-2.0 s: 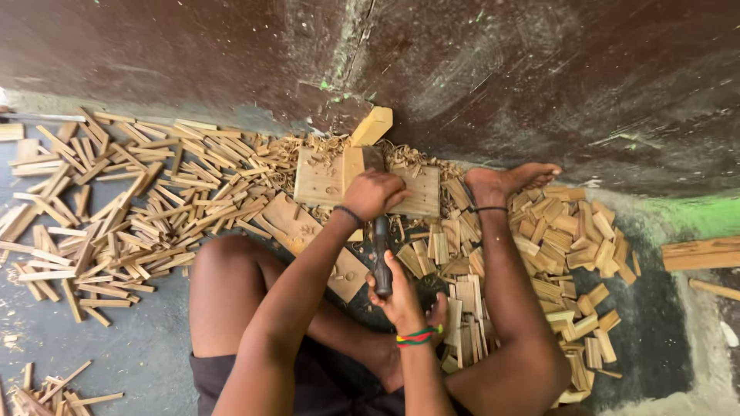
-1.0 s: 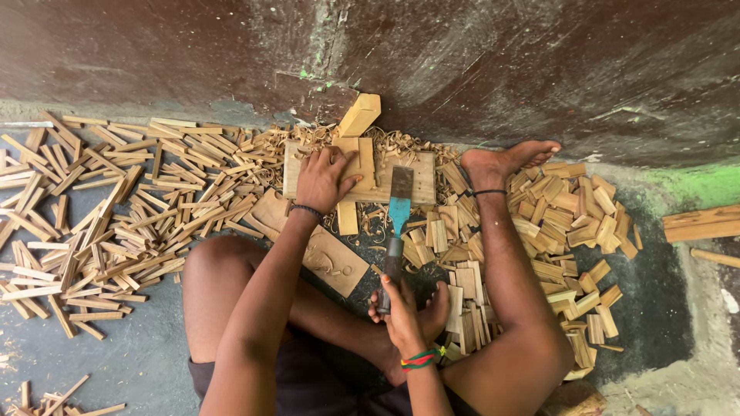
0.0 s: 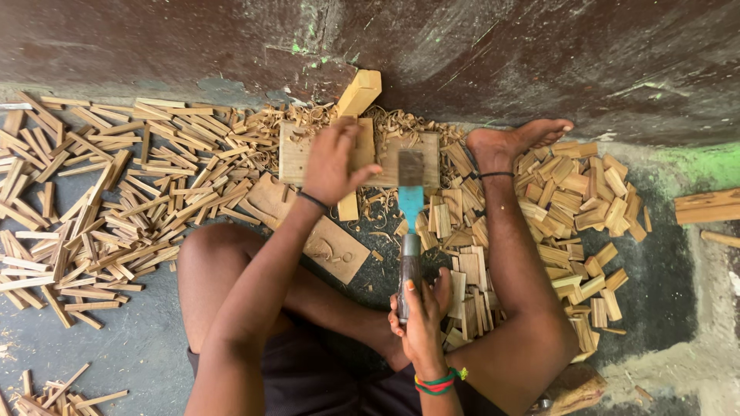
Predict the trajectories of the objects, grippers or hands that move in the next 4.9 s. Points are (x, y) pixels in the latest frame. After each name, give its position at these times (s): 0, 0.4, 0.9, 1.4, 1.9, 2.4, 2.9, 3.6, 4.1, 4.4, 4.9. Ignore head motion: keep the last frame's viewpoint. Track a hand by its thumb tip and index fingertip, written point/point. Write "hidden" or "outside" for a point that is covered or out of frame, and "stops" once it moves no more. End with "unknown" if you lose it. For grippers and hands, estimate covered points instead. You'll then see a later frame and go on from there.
chisel with teal blade and dark handle: (412, 233) (386, 231) (378, 223) (371, 217) (366, 186) (375, 188) (428, 215) (413, 219) (411, 219) (408, 219) (390, 219)
thin wooden strip: (354, 129) (355, 124) (355, 124) (355, 124) (355, 124) (355, 124) (355, 124) (354, 113) stops
left hand: (382, 167)/(358, 125) (423, 221)/(410, 208) (413, 208)/(399, 197) (405, 195)/(381, 195) (398, 160)/(387, 164) (408, 165)/(394, 164) (352, 161)/(342, 136) (362, 124)/(343, 126) (353, 116)/(340, 130) (361, 117)/(337, 120) (430, 201)/(421, 187)
right hand: (410, 281)/(401, 280) (397, 281)/(385, 288) (395, 272)/(379, 281) (376, 268)/(366, 277) (371, 231)/(361, 247) (386, 225)/(372, 237) (431, 258)/(420, 263) (418, 260)/(409, 264) (415, 262)/(410, 271) (413, 261)/(405, 272) (400, 264)/(391, 269)

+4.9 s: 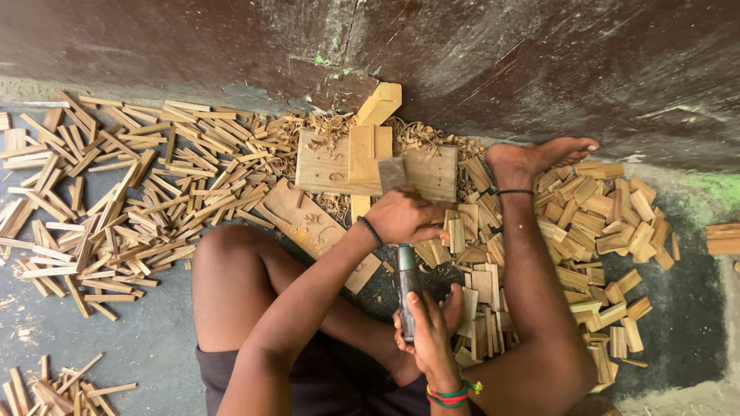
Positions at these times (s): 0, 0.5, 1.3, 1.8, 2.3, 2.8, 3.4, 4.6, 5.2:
chisel with teal blade and dark handle: (405, 247) (402, 241) (391, 243) (387, 240) (388, 211) (399, 210) (434, 239) (406, 241) (398, 236)
left hand: (446, 234)/(438, 217) (439, 225)/(423, 219) (429, 223)/(411, 220) (428, 220)/(407, 218) (428, 196)/(415, 193) (422, 192)/(403, 190) (379, 167)/(373, 143) (442, 224)/(424, 217) (433, 214)/(415, 214)
right hand: (412, 294)/(403, 298) (414, 288)/(402, 294) (395, 293)/(388, 299) (386, 289)/(380, 297) (385, 253)/(376, 262) (408, 257)/(386, 262) (433, 280)/(418, 285) (419, 287)/(403, 292) (411, 283)/(398, 290)

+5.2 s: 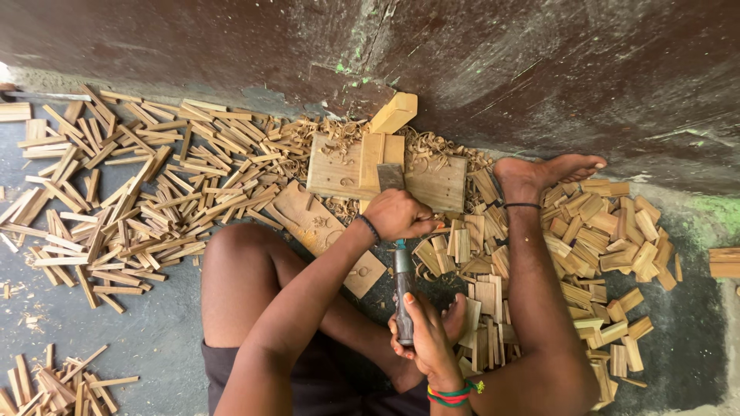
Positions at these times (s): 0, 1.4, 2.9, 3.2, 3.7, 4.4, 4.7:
chisel with teal blade and dark handle: (400, 246) (396, 217) (421, 247) (414, 250) (403, 247) (393, 242) (390, 238)
left hand: (436, 226)/(418, 225) (438, 196)/(422, 195) (382, 167)/(374, 146) (408, 191)/(390, 157) (439, 236)/(417, 228) (430, 229)/(402, 222) (428, 225)/(401, 217)
right hand: (410, 294)/(397, 301) (404, 258)/(390, 269) (425, 295)/(413, 301) (421, 295)/(406, 301) (414, 294)/(398, 300) (393, 289)/(385, 298) (388, 284)/(381, 292)

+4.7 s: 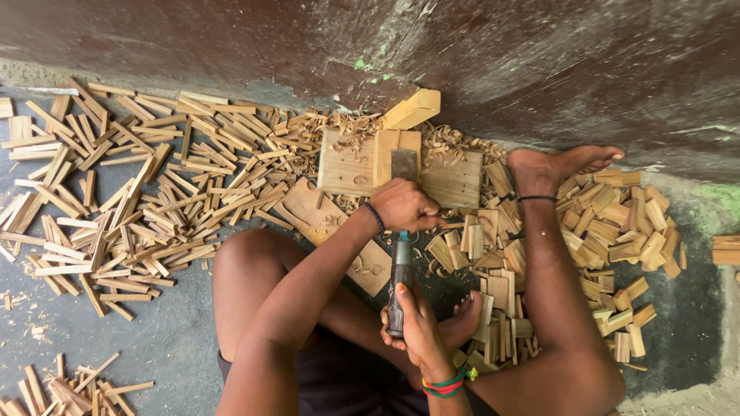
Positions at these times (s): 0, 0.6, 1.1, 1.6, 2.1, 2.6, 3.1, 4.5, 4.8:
chisel with teal blade and dark handle: (404, 237) (402, 215) (472, 222) (443, 235) (447, 229) (450, 227) (454, 232) (465, 226) (467, 227)
thin wooden strip: (398, 140) (398, 140) (398, 140) (397, 148) (320, 221) outside hidden hidden hidden
left hand: (442, 223)/(414, 215) (438, 199)/(424, 193) (404, 185)/(387, 171) (394, 152)/(383, 150) (304, 230)/(299, 227) outside (113, 402)/(69, 415) (123, 263)/(103, 254) (172, 251)/(172, 248)
right hand: (402, 284)/(394, 292) (399, 256)/(390, 270) (463, 265)/(443, 267) (439, 276)/(426, 278) (439, 263)/(427, 269) (431, 238)/(423, 253) (439, 245)/(429, 257) (448, 250)/(438, 255) (450, 250)/(439, 255)

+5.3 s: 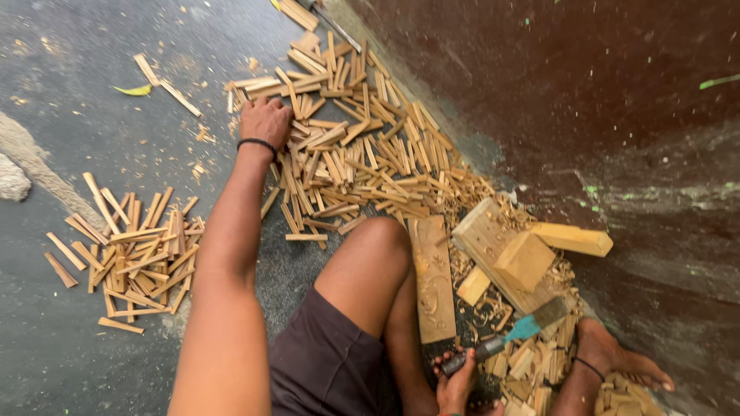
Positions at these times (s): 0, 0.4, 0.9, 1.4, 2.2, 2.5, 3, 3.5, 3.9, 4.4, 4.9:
chisel with teal blade and dark handle: (504, 339) (503, 338) (493, 336) (475, 334) (475, 333) (473, 333) (473, 333) (472, 332) (475, 333) (477, 331) (482, 335)
thin wooden strip: hidden (304, 128) (448, 197) (514, 259) (508, 262) (507, 267) (503, 249) (511, 247) (514, 252) stops
left hand: (291, 110)/(293, 112) (304, 126)/(300, 128) (442, 204)/(435, 195) (502, 259)/(500, 251) (497, 261)/(509, 235) (504, 268)/(525, 260) (505, 252)/(487, 244) (522, 254)/(497, 246) (492, 292)/(493, 258) (480, 271)/(496, 246) (499, 267)/(510, 238)
right hand: (476, 345)/(460, 343) (473, 346)/(458, 344) (462, 345)/(448, 342) (445, 345)/(435, 344) (445, 345)/(436, 343) (443, 346)/(435, 343) (443, 345)/(435, 344) (441, 343)/(434, 344) (443, 343)/(436, 342) (442, 346)/(444, 342) (452, 358)/(446, 351)

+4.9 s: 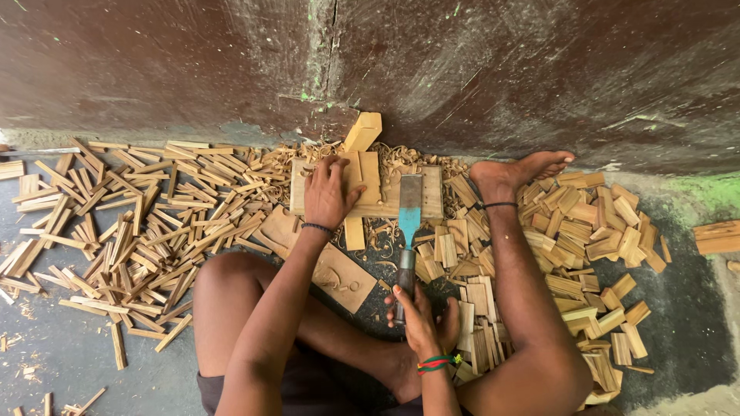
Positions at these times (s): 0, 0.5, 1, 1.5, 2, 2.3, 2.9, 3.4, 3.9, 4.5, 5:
chisel with teal blade and dark handle: (408, 247) (419, 252) (396, 267) (392, 263) (392, 262) (394, 262) (392, 262) (392, 261) (387, 261) (383, 260) (377, 229)
left hand: (362, 187)/(344, 159) (364, 190)/(347, 157) (427, 257)/(414, 248) (420, 246)/(403, 242) (420, 245)/(405, 239) (421, 245)/(407, 240) (419, 243)/(405, 238) (418, 242)/(400, 239) (417, 238)/(395, 237) (413, 239)/(392, 237) (410, 211)/(391, 211)
right hand: (398, 289)/(395, 286) (411, 295)/(431, 269) (410, 311)/(414, 285) (407, 305)/(411, 279) (409, 304)/(410, 279) (412, 304)/(413, 279) (411, 304)/(411, 279) (410, 303)/(410, 277) (397, 304)/(405, 278) (389, 306)/(402, 279) (376, 269)/(388, 246)

